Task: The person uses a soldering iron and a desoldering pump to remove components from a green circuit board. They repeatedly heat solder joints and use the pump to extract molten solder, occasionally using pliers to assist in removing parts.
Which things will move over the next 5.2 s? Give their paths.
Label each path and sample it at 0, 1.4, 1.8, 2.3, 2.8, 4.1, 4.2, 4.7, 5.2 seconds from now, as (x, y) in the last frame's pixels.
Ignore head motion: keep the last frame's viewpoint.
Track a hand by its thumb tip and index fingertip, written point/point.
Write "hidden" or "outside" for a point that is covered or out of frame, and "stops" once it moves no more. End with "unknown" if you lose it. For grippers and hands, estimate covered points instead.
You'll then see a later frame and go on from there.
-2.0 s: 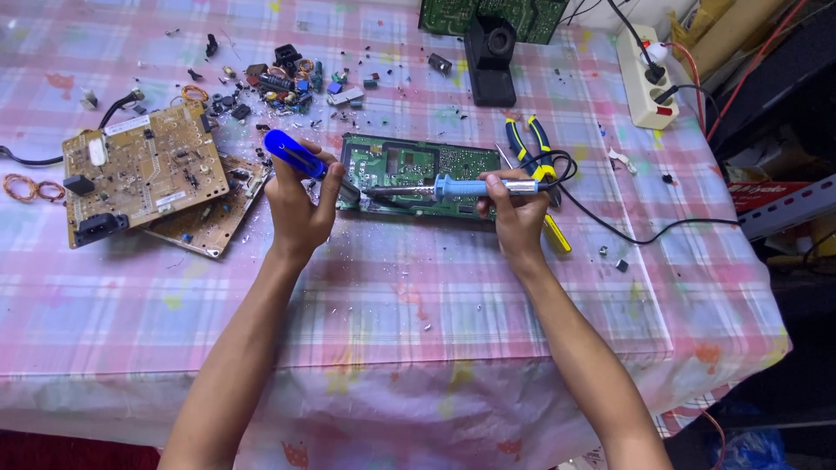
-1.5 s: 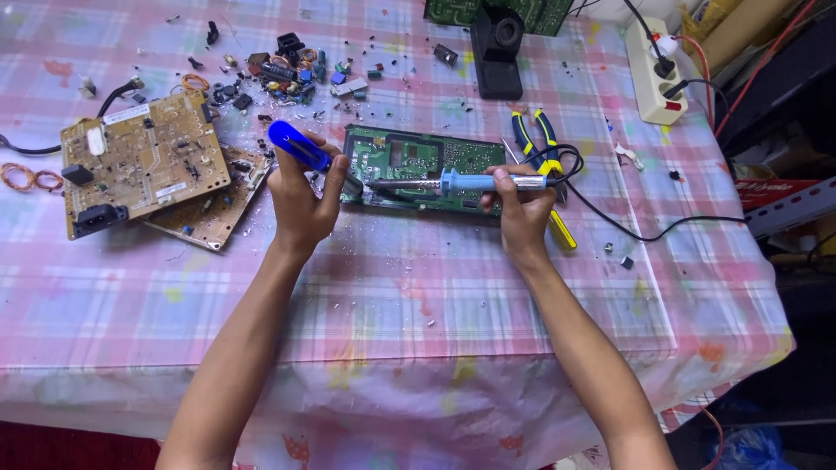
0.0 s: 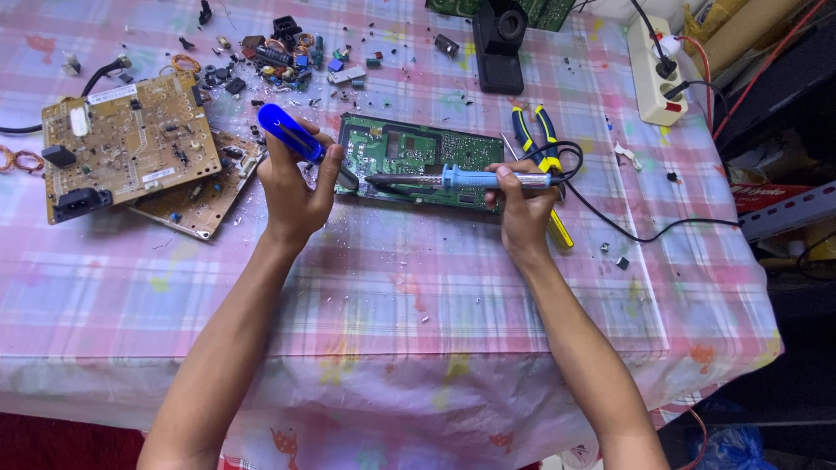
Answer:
light blue soldering iron: (468, 178) (477, 176) (483, 174) (477, 170) (498, 166) stops
blue desoldering pump: (306, 145) (305, 145) (306, 145) (306, 144) (305, 145) (328, 156) (324, 155) (310, 153) (333, 152)
left hand: (335, 144)/(313, 130) (336, 144)/(313, 132) (337, 146)/(316, 133) (338, 145)/(314, 134) (337, 145)/(315, 134) (357, 158)/(335, 146) (355, 156)/(333, 144) (346, 153)/(317, 135) (360, 158)/(337, 137)
right hand: (498, 165)/(493, 168) (509, 158)/(502, 164) (515, 158)/(508, 163) (511, 156)/(503, 161) (537, 151)/(527, 156) (527, 154)/(518, 161) (533, 155)/(524, 161) stops

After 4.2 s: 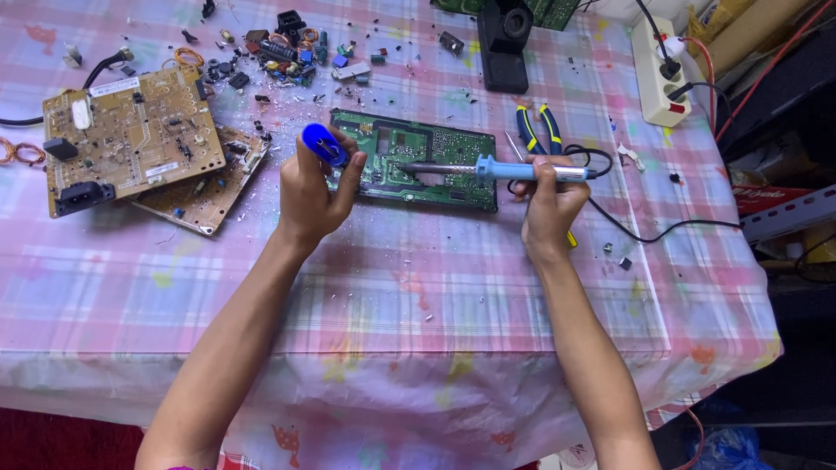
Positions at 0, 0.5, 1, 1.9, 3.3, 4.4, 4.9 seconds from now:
light blue soldering iron: (502, 170) (505, 172) (505, 169) (508, 167) (515, 181) (501, 169) (507, 165)
green circuit board with black frame: (411, 161) (413, 162) (413, 162) (419, 162) (418, 187) stops
left hand: (362, 153)/(341, 141) (354, 150)/(325, 131) (367, 155)/(345, 133) (370, 156)/(348, 138) (352, 146)/(331, 130) (368, 155)/(349, 136) (368, 156)/(351, 139)

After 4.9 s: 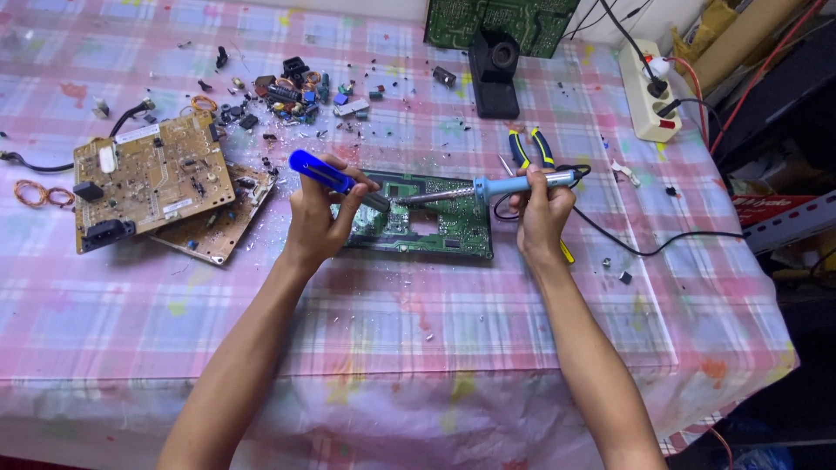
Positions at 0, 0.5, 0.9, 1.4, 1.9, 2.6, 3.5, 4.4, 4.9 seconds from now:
light blue soldering iron: (499, 187) (498, 188) (498, 188) (505, 187) (501, 187) (507, 185) (517, 183) (485, 184) (486, 187)
right hand: (530, 165)/(523, 173) (529, 166)/(521, 175) (529, 171)/(522, 178) (538, 167)/(530, 176) (531, 168)/(524, 177) (539, 168)/(530, 176) (552, 166)/(541, 173) (513, 173)/(506, 178) (513, 172)/(506, 178)

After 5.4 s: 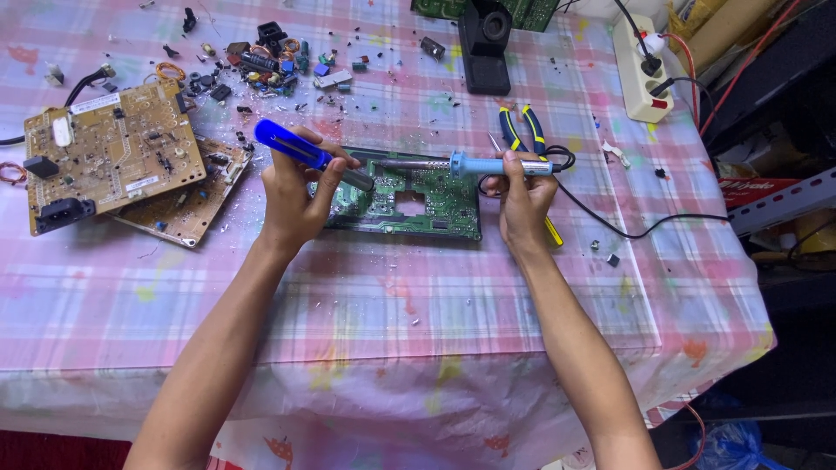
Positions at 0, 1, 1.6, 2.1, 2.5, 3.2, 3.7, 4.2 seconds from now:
light blue soldering iron: (477, 164) (474, 172) (479, 173) (486, 171) (486, 171) (495, 169) stops
right hand: (506, 149)/(499, 155) (507, 155)/(499, 161) (513, 151)/(504, 161) (523, 150)/(513, 159) (522, 151)/(514, 159) (529, 149)/(519, 158) (530, 148)/(521, 156) (538, 147)/(527, 154)

